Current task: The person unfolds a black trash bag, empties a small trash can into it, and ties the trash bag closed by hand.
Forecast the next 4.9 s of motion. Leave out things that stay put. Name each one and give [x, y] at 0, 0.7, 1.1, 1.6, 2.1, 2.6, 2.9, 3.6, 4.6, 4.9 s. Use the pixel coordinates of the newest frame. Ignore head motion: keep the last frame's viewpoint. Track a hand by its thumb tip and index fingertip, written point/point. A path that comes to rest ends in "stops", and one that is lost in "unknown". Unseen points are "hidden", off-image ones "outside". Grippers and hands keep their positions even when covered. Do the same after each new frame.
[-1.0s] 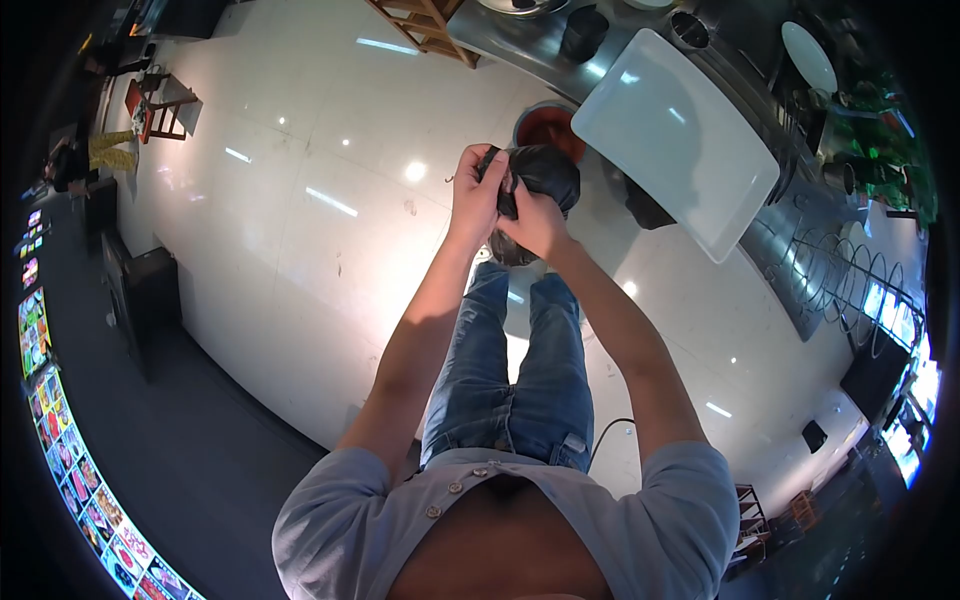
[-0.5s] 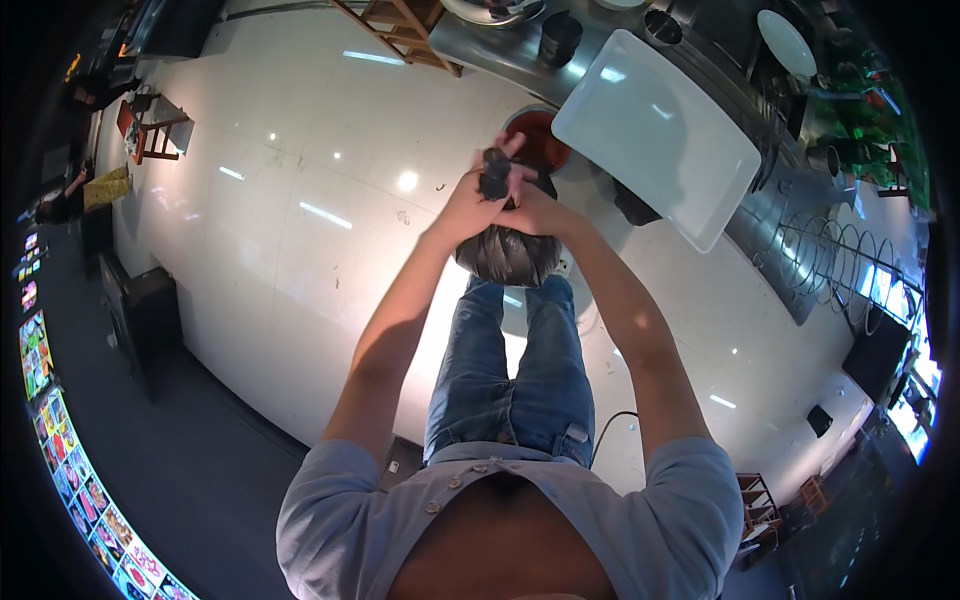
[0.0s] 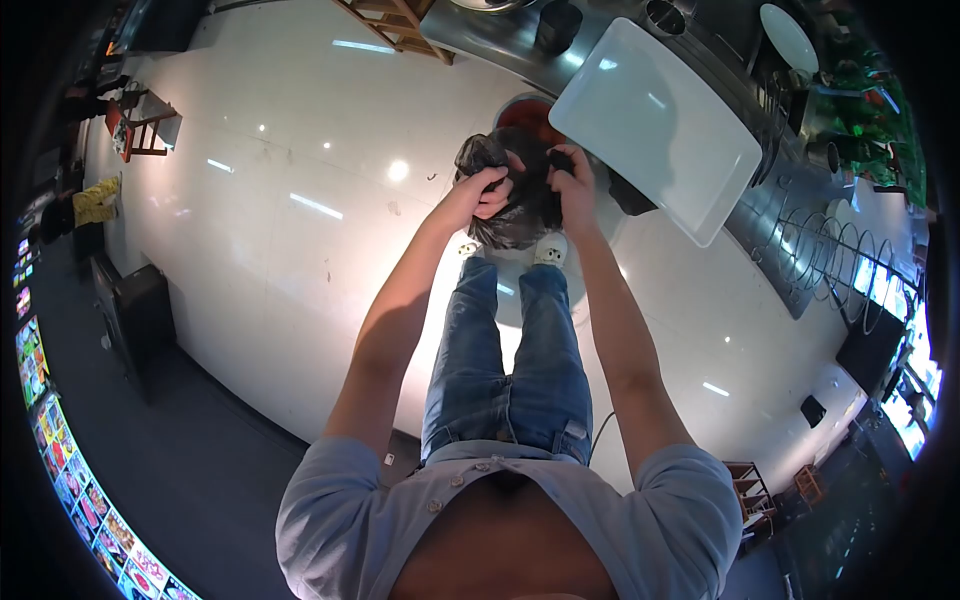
black trash bag: [510, 192] [529, 199] [499, 196] [511, 198] [494, 184] [496, 188] [500, 196] [525, 210] [522, 179] [505, 206]
left hand: [503, 169]/[523, 168] [508, 204]/[528, 174] [526, 213]/[535, 198] [507, 159]/[488, 207] [492, 161]/[505, 165] [498, 178]/[501, 173] [510, 203]/[509, 194] [493, 216]/[520, 207] [449, 205]/[450, 199] [445, 207]/[446, 204]
right hand: [553, 177]/[550, 155] [501, 205]/[484, 196] [507, 182]/[487, 171] [522, 185]/[516, 167] [528, 182]/[522, 178] [520, 210]/[506, 205] [526, 186]/[511, 164] [521, 184]/[504, 169] [574, 178]/[580, 170] [573, 188]/[578, 185]

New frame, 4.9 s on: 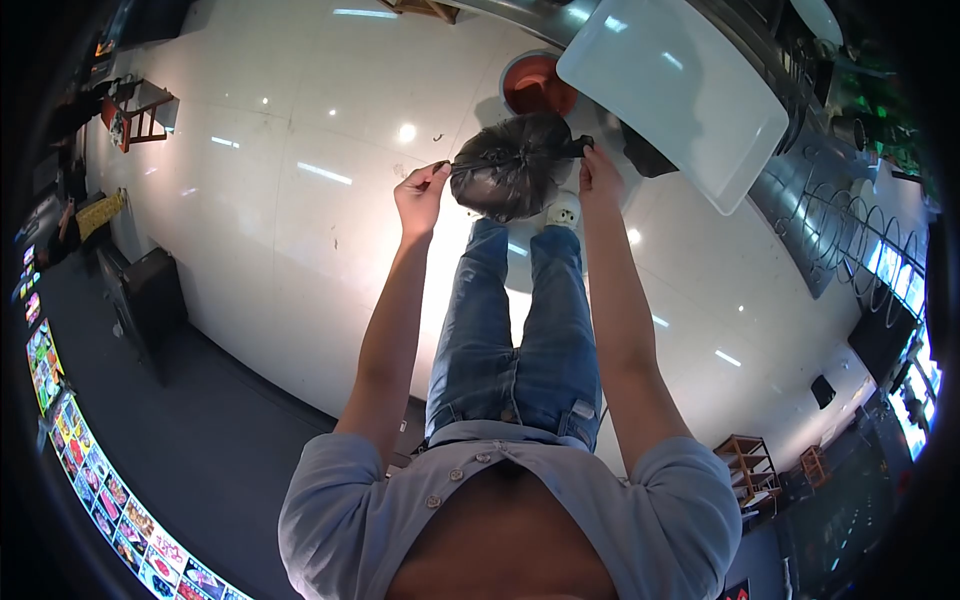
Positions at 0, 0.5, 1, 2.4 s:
black trash bag: [511, 165] [526, 150] [577, 165] [610, 155]
left hand: [446, 169]/[447, 165] [520, 172]/[517, 169] [603, 175]/[598, 171] [594, 190]/[584, 165]
right hand: [586, 147]/[591, 143] [540, 160]/[546, 153] [581, 186]/[583, 174] [593, 188]/[593, 181]

